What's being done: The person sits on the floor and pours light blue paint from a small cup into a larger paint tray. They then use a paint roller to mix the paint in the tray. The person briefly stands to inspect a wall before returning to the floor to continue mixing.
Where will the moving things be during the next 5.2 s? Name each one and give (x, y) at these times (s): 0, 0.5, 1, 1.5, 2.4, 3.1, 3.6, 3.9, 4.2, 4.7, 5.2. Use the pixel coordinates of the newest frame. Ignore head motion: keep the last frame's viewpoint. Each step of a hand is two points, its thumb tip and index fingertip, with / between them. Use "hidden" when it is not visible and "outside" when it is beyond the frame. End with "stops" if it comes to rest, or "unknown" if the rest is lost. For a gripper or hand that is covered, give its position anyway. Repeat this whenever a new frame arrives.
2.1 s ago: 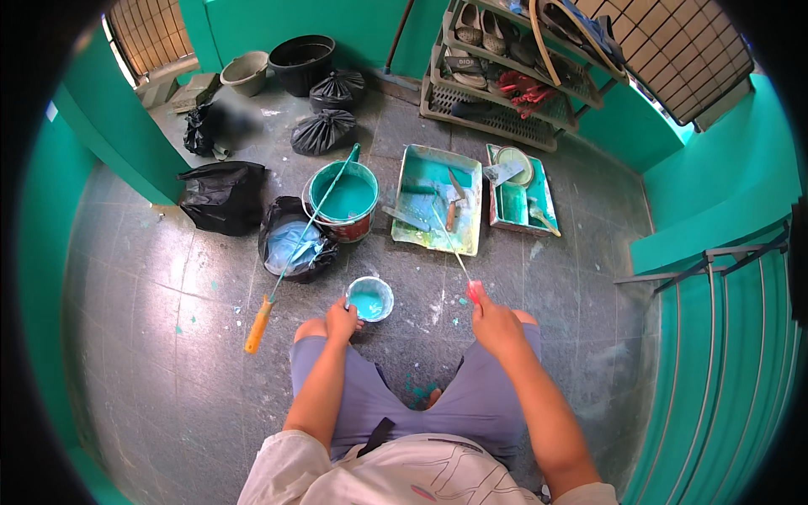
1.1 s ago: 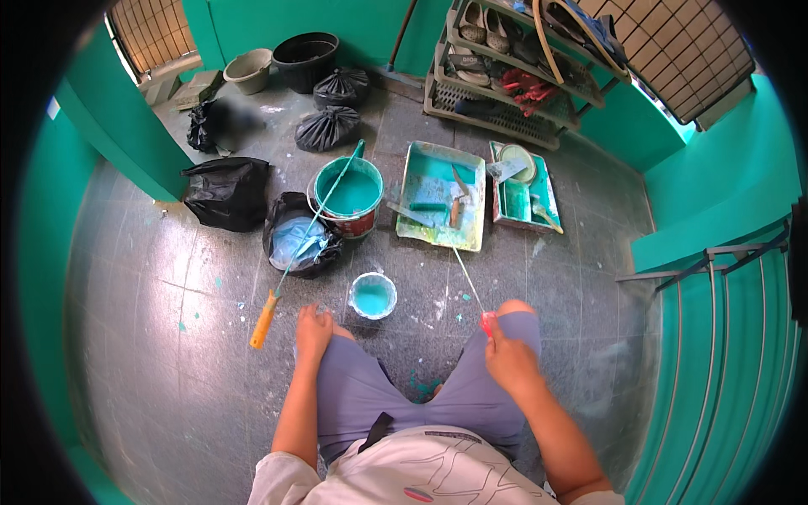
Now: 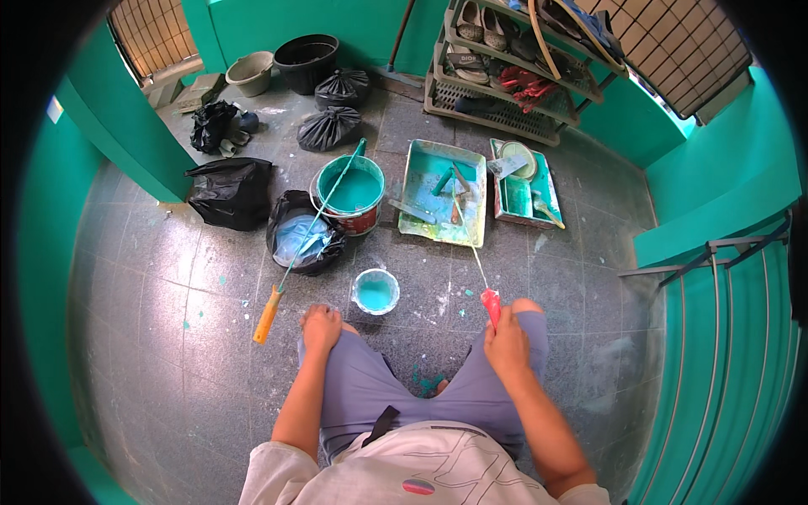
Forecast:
paint roller with red handle: (472, 246) (458, 248) (455, 247) (456, 250) (464, 251) (467, 242) (522, 186) (584, 244) (712, 233) hidden hidden
left hand: (336, 312)/(328, 310) (336, 312)/(328, 310) (337, 312)/(329, 311) (332, 312)/(324, 311) (288, 338)/(291, 352) (299, 332)/(296, 337) (326, 403)/(312, 402) (354, 430)/(335, 425) (336, 437)/(316, 432) (302, 389)/(284, 401) (411, 397)/(388, 393)
right hand: (491, 323)/(502, 315) (485, 325)/(493, 300) (479, 315)/(483, 289) (481, 316)/(484, 290) (493, 307)/(491, 285) (494, 300)/(489, 276) (551, 297)/(557, 263) (593, 344)/(571, 344) (710, 368)/(681, 386) unknown

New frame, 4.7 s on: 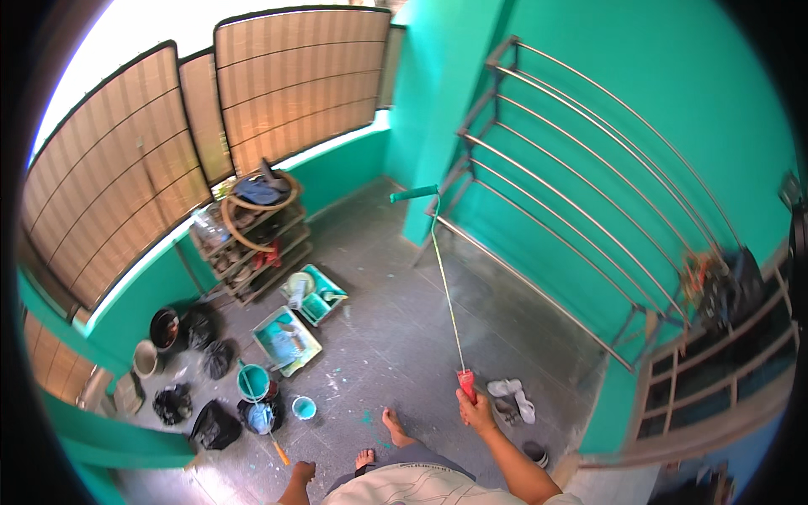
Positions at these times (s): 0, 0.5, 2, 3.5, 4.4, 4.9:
paint roller with red handle: (448, 297) (579, 407) outside hidden hidden hidden
left hand: (313, 460)/(315, 471) (339, 429)/(334, 435) (574, 468)/(564, 464) (635, 475)/(628, 475) (666, 463)/(662, 465) (681, 443)/(677, 445)
right hand: (458, 392)/(463, 402) (525, 497)/(520, 504) outside (703, 504)/outside (732, 467)/(732, 467) (739, 448)/(739, 449)

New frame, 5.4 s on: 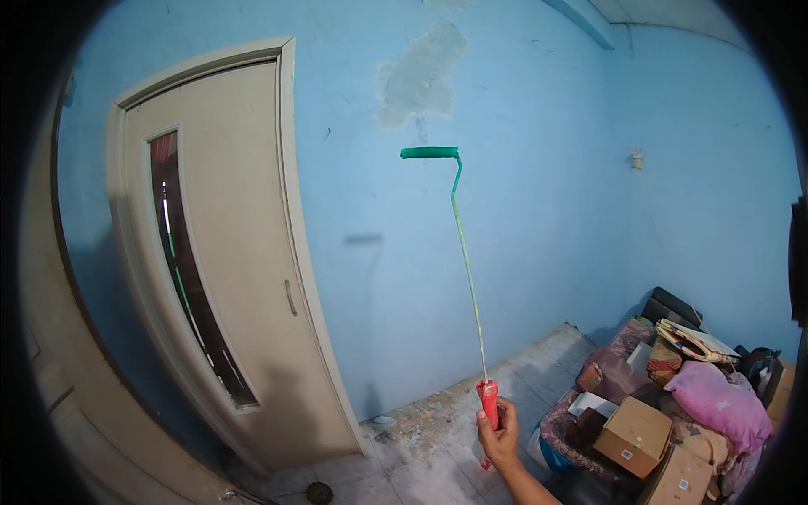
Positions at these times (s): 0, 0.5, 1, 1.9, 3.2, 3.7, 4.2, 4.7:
paint roller with red handle: (472, 288) (489, 268) (491, 247) (513, 302) (530, 423) (533, 425) (534, 427) (534, 413)
left hand: (369, 488)/(366, 496) (370, 485)/(368, 494) (372, 485)/(370, 494) outside (412, 495)/(406, 500) (470, 488)/(461, 490) (439, 476)/(432, 477) (487, 458)/(489, 462)
right hand: (481, 414)/(493, 402) (496, 387)/(505, 376) (502, 355)/(505, 347) (521, 383)/(510, 386) (536, 457)/(536, 460) (535, 463)/(544, 460) (555, 473)/(564, 462) (553, 470)/(563, 457)

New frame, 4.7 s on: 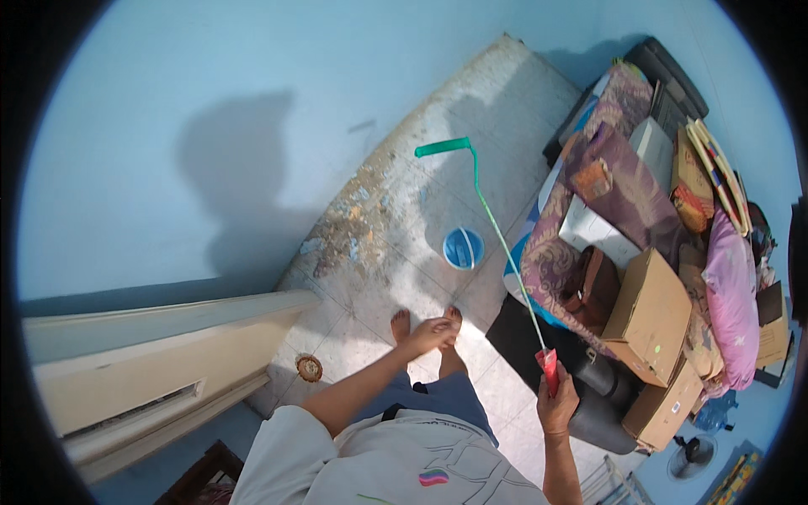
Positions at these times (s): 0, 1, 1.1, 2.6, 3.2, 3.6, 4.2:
paint roller with red handle: (510, 259) (487, 178) (490, 177) (387, 320) (407, 491) outside outside
left hand: (454, 330)/(457, 327) (521, 306)/(530, 298) (521, 306)/(530, 298) (412, 417)/(413, 420) outside outside/(481, 495) outside
right hand: (547, 379)/(560, 363) (521, 347)/(534, 333) (520, 345)/(533, 332) (477, 363)/(483, 356) (432, 483)/(439, 476) outside outside

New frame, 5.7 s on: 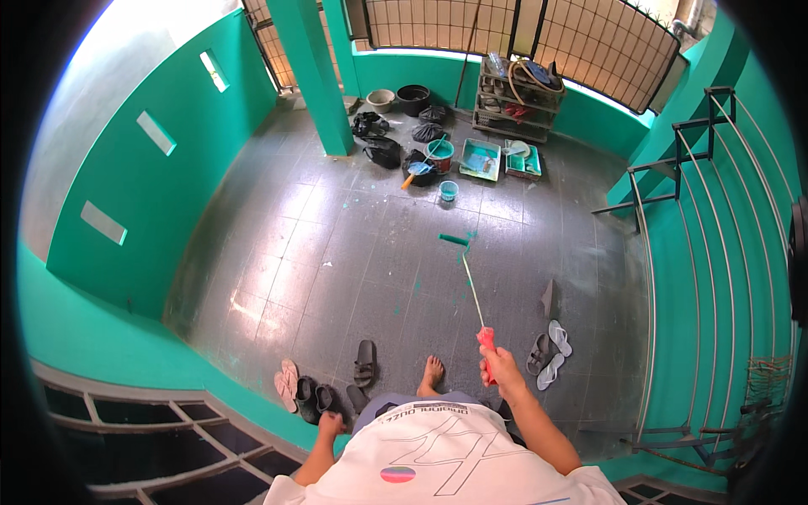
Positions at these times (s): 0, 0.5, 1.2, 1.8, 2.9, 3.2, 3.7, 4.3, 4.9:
paint roller with red handle: (476, 300) (507, 252) (512, 171) (492, 163) (478, 154) (482, 160) (481, 160) (465, 162) (464, 157)
left hand: (340, 414)/(337, 416) (374, 334)/(368, 340) (491, 189)/(496, 210) (494, 177)/(496, 184) (487, 168)/(486, 173) (489, 177)/(485, 181) (489, 176)/(485, 181) (470, 187)/(466, 189) (471, 179)/(467, 182)
right hand: (482, 345)/(484, 354) (511, 293)/(511, 302) (516, 197)/(516, 200) (542, 222)/(540, 225) (533, 202)/(541, 207) (525, 194)/(527, 199) (512, 189)/(513, 192) (486, 96)/(489, 94) (491, 73)/(495, 65)

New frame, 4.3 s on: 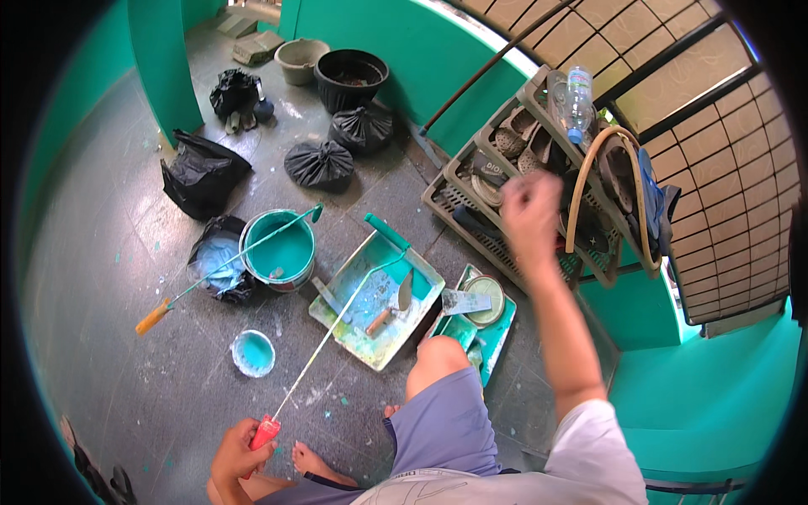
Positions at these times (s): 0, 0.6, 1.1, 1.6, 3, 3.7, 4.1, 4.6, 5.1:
paint roller with red handle: (326, 337) (325, 331) (359, 359) (435, 321) (418, 431) (401, 407) (410, 405) stops
small plastic paint cup: (252, 353) (252, 353) (252, 353) (252, 353) (324, 302) (353, 277) stops
left hand: (274, 446)/(266, 437) (285, 430)/(276, 423) (343, 440)/(328, 433) (232, 344)/(228, 342) (302, 293)/(295, 294) (335, 264)/(327, 256) (336, 261)/(331, 252) stops
right hand: (513, 186)/(527, 182) (569, 125)/(594, 117) (351, 407)/(342, 406) (436, 391)/(441, 375) (428, 501)/(434, 472) (416, 475)/(416, 449) (422, 472)/(424, 444) stops

